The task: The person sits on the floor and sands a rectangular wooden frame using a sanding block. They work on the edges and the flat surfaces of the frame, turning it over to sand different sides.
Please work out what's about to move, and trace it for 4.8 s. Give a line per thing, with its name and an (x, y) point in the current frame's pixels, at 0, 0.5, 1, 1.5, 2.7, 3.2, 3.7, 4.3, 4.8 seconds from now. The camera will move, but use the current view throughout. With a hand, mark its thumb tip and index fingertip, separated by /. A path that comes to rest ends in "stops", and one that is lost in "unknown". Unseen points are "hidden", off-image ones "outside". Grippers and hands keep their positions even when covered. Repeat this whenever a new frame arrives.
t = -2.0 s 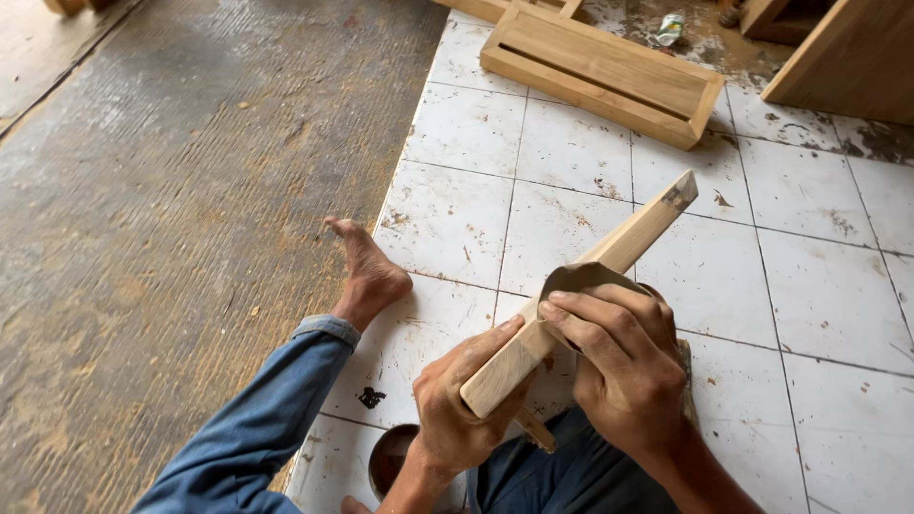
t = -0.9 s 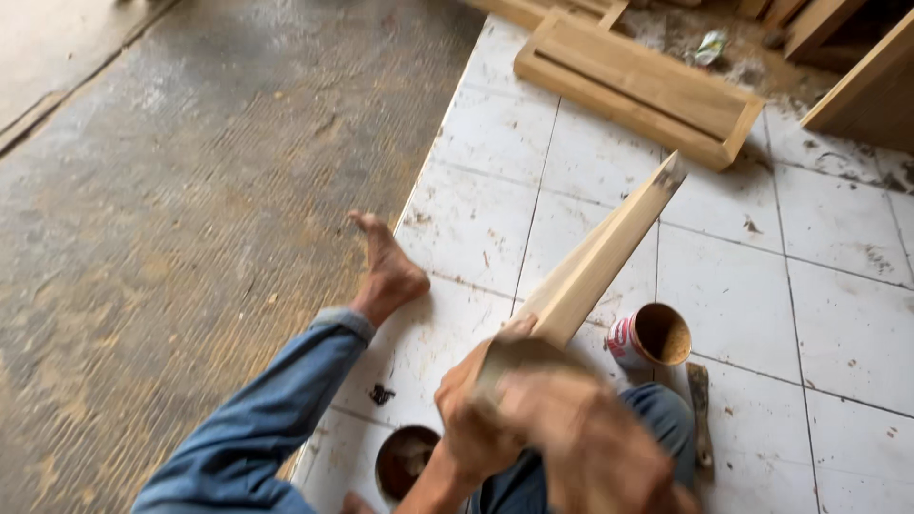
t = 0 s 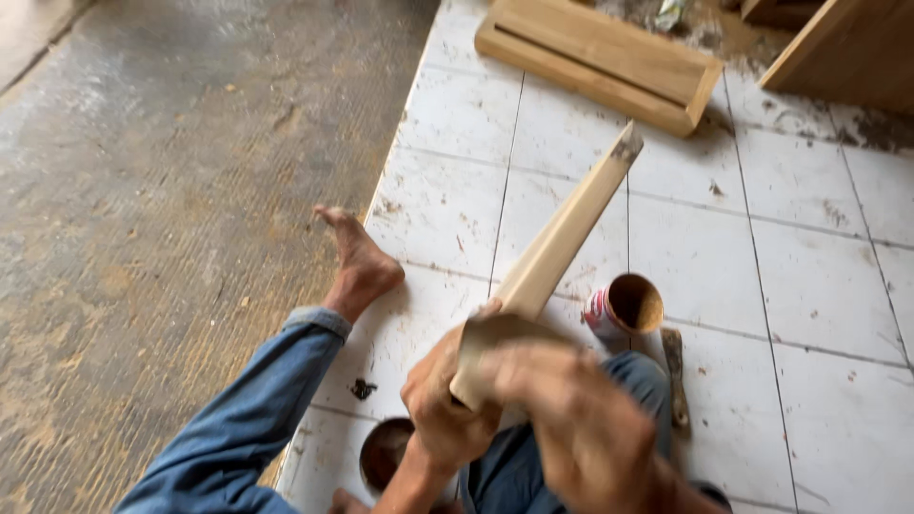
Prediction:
wooden cabinet door frame with hinges: (551, 264) (538, 259) (536, 260) (517, 280) (527, 252) (517, 272) (514, 264) (542, 260) (548, 261)
folded sandpaper: (507, 343) (533, 276) (540, 297) (543, 237) (531, 265) (540, 235) (559, 190) (545, 282) (551, 296)
right hand: (546, 375)/(511, 353) (557, 356)/(515, 313) (544, 384)/(517, 340) (605, 280)/(605, 296) (570, 336)/(512, 304) (567, 278)/(538, 244) (613, 258)/(547, 214) (563, 371)/(516, 343) (572, 379)/(534, 370)

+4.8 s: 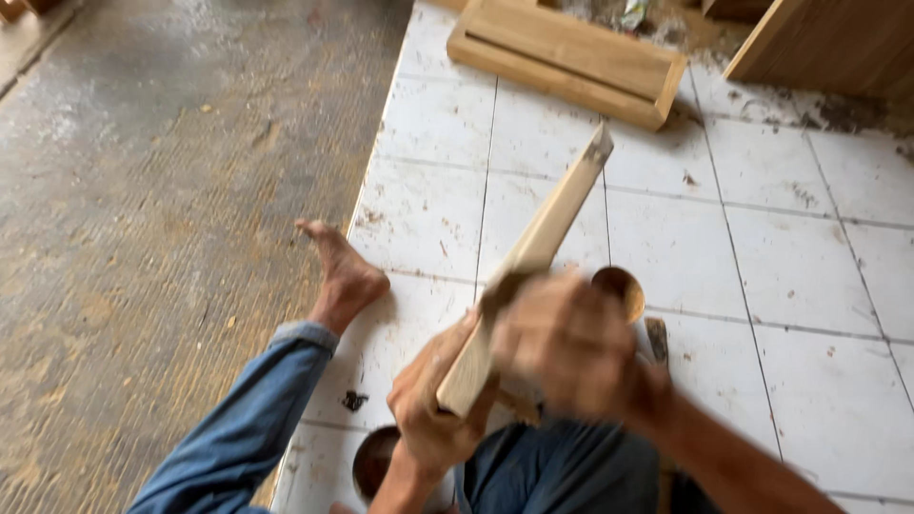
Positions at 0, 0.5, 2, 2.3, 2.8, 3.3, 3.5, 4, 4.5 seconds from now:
wooden cabinet door frame with hinges: (528, 260) (526, 258) (521, 268) (519, 257) (528, 246) (527, 230) (525, 236) (515, 232) (517, 238)
folded sandpaper: (514, 290) (510, 282) (619, 363) (558, 335) (485, 296) (456, 287) (457, 288) (457, 286) (464, 291)
right hand: (537, 368)/(504, 364) (537, 354)/(500, 350) (615, 372)/(631, 385) (544, 345)/(540, 302) (471, 311)/(464, 296) (436, 294)/(445, 304) (434, 298)/(443, 305) (427, 296)/(433, 298) (431, 301)/(432, 300)

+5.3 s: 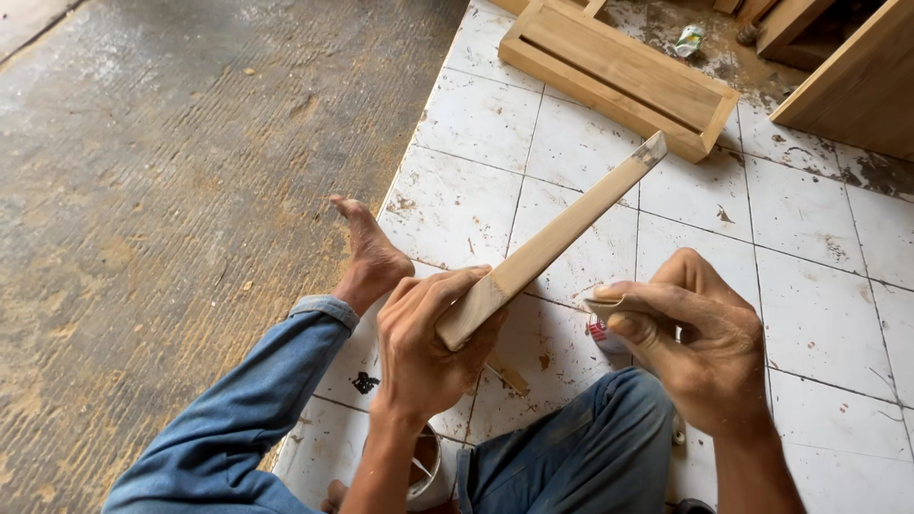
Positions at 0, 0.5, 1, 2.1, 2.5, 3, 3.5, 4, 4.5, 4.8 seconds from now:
wooden cabinet door frame with hinges: (550, 247) (566, 248) (552, 272) (558, 280) (573, 273) (583, 272) (589, 281) (563, 289) (594, 289) (590, 285)
folded sandpaper: (628, 308) (687, 295) (585, 228) (592, 237) (644, 208) (688, 160) (711, 165) (689, 191) (742, 197) (564, 278)
left hand: (405, 260)/(344, 206) (501, 321)/(512, 309) (518, 335)/(506, 298) (523, 343)/(512, 308) (526, 346)/(514, 312) (525, 352)/(515, 316) (521, 356)/(510, 319) (504, 353)/(493, 311) (519, 358)/(512, 320) (502, 353)/(489, 306)
right hand: (610, 332)/(606, 299) (689, 308)/(711, 281) (605, 272)/(590, 255) (619, 275)/(588, 249) (669, 255)/(634, 218) (691, 233)/(654, 194) (712, 249)/(678, 187) (687, 285)/(655, 215) (722, 276)/(703, 231) (597, 329)/(570, 297)

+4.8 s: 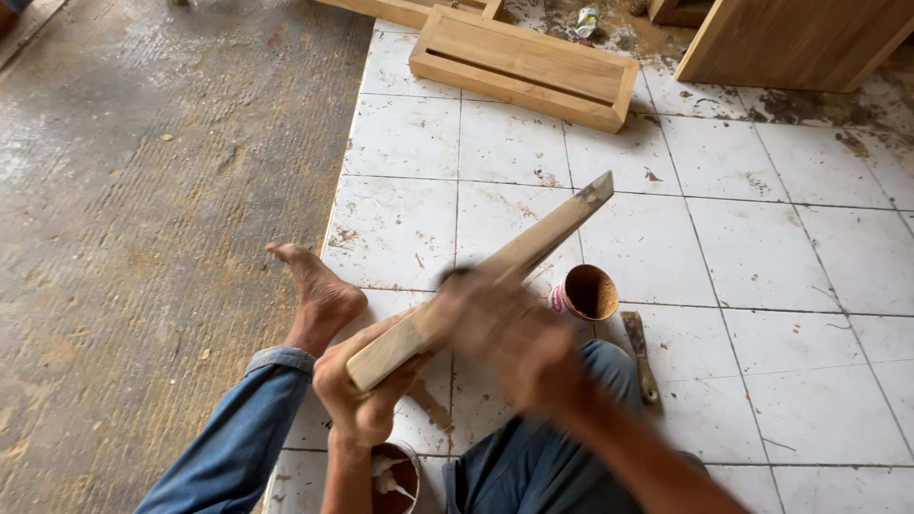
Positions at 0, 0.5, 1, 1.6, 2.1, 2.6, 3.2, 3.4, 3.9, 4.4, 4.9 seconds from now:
wooden cabinet door frame with hinges: (488, 283) (456, 274) (457, 278) (437, 267) (458, 290) (448, 297) (436, 289) (433, 291) (441, 291) (447, 285) (456, 286)
folded sandpaper: (460, 283) (646, 171) (586, 226) (578, 257) (543, 299) (529, 301) (550, 353) (521, 322) (537, 337) (557, 357) (568, 355)
left hand: (417, 369)/(400, 325) (365, 307)/(361, 261) (402, 255)/(410, 195) (548, 393)/(577, 356) (462, 232)/(474, 241) (451, 203)/(435, 248) (444, 204)/(428, 247) (448, 204)/(431, 247) (451, 200)/(439, 246) (458, 193)/(441, 237) (477, 193)/(460, 234)
right hand: (504, 323)/(466, 300) (638, 199)/(649, 161) (615, 236)/(613, 196) (607, 279)/(607, 248) (564, 343)/(542, 288) (511, 388)/(517, 308) (521, 430)/(510, 378) (508, 390)/(486, 351) (526, 403)/(494, 361) (551, 425)/(521, 390) (563, 421)/(530, 386)

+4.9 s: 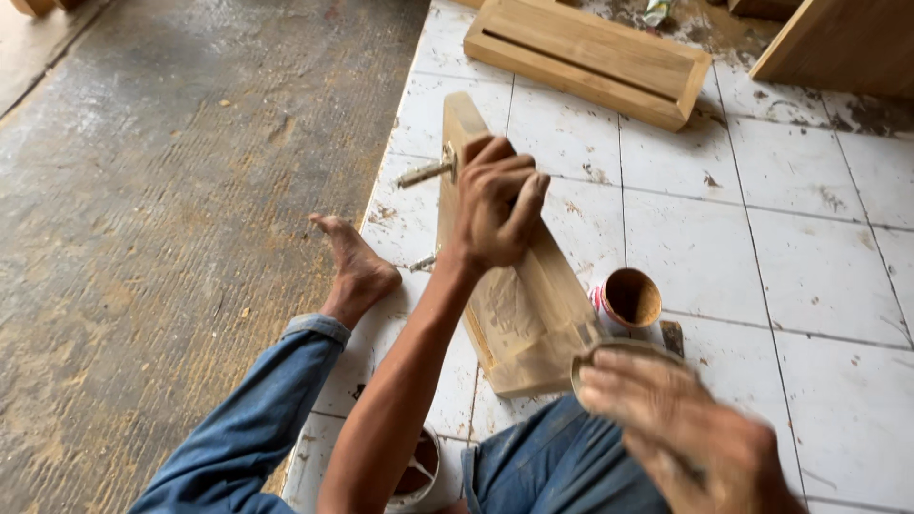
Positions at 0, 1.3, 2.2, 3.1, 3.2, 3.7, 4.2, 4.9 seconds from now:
wooden cabinet door frame with hinges: (507, 278) (509, 241) (503, 260) (502, 280) (497, 284) (474, 276) (447, 262) (495, 253)
folded sandpaper: (626, 364) (626, 286) (603, 283) (447, 214) (431, 232) (416, 252) (372, 290) (339, 239)
left hand: (541, 182)/(515, 224) (582, 348)/(613, 315) (598, 414)/(546, 334) (518, 401)/(502, 351) (504, 398)/(484, 350) (456, 427)/(430, 395) (384, 324)/(358, 297) (380, 302)/(347, 249)
right hand: (613, 432)/(581, 392) (659, 336)/(636, 275) (631, 318)/(615, 266) (494, 227)/(459, 220) (457, 228)/(442, 229) (421, 238)/(438, 256) (414, 238)/(420, 238) (481, 200)/(503, 220)

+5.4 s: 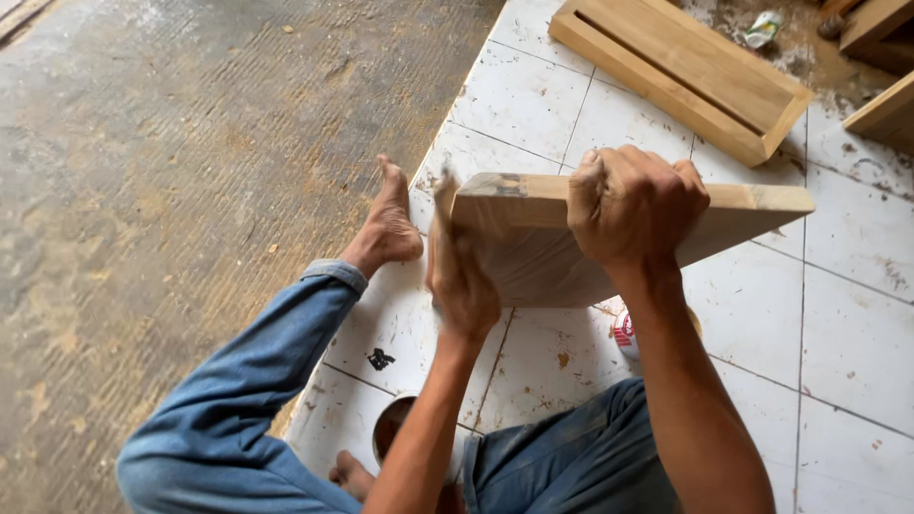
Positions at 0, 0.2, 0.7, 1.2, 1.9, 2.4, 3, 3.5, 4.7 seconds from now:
wooden cabinet door frame with hinges: (586, 236) (577, 227) (577, 224) (588, 239) (587, 244) (582, 253) (556, 258) (555, 254) (595, 290)
folded sandpaper: (444, 200) (438, 273) (436, 286) (450, 223) (444, 224) (464, 265) (448, 291) (461, 289) (526, 341)
left hand: (456, 257)/(445, 207) (448, 292)/(440, 259) (454, 299)/(451, 260) (477, 234)/(481, 225) (480, 229)/(479, 243) (405, 212)/(384, 191) (404, 239)/(357, 171) (403, 242)/(361, 172) (418, 239)/(373, 173)
right hand: (595, 173)/(599, 205) (594, 160)/(602, 191) (607, 150)/(625, 200) (443, 398)/(448, 357) (660, 329)/(661, 316) (613, 192)/(602, 216) (643, 214)/(609, 252) (645, 207)/(614, 245) (690, 304)/(638, 303)

